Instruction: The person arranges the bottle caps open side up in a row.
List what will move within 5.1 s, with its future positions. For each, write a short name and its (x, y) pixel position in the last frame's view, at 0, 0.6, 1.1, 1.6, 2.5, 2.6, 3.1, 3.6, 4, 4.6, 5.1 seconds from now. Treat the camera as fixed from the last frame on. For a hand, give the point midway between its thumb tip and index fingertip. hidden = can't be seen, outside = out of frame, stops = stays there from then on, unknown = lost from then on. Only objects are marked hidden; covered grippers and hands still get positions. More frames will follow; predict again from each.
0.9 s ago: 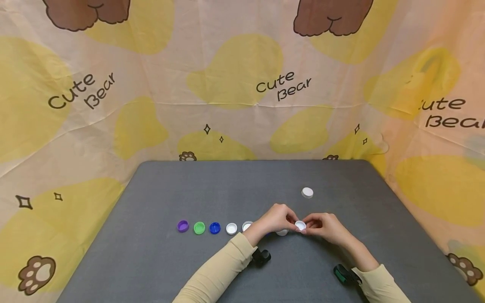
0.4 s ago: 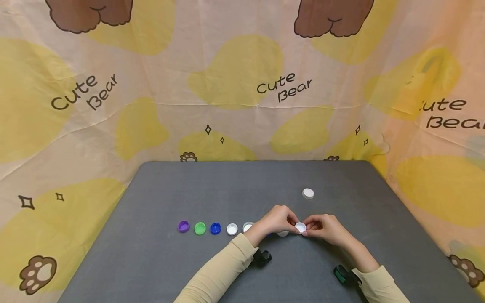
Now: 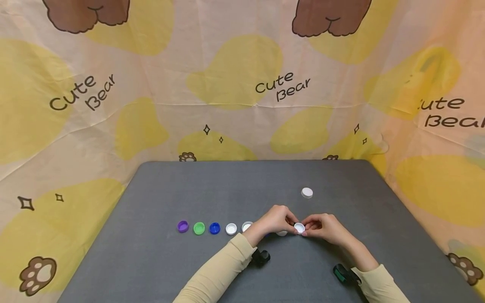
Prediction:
white cap with translucent rim: (307, 193) (307, 193) (307, 193) (307, 193) (308, 193) (308, 193) (308, 192) (308, 196) (310, 200) (311, 206) (311, 213)
left hand: (297, 230) (296, 221) (296, 206) (300, 196) (303, 195) (303, 195) (303, 194) (303, 196) (303, 200) (306, 207) (307, 214)
right hand: (300, 230) (302, 224) (307, 209) (311, 196) (307, 194) (308, 194) (308, 194) (308, 198) (309, 203) (309, 209) (310, 215)

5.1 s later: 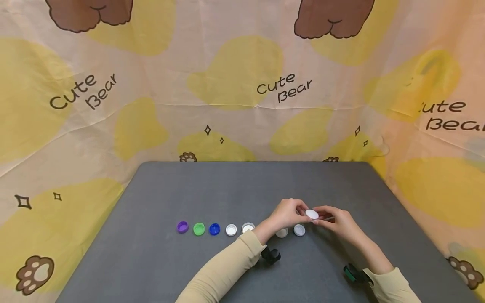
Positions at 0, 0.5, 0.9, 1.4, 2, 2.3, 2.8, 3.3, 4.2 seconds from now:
white cap with translucent rim: (312, 215) (313, 217) (318, 217) (320, 218) (321, 220) (319, 219) (320, 219) (320, 223) (319, 228)
left hand: (308, 216) (309, 219) (312, 218) (315, 217) (317, 219) (317, 219) (316, 221) (316, 224) (314, 230)
right hand: (311, 217) (312, 218) (316, 217) (321, 219) (321, 220) (320, 219) (319, 222) (320, 226) (318, 231)

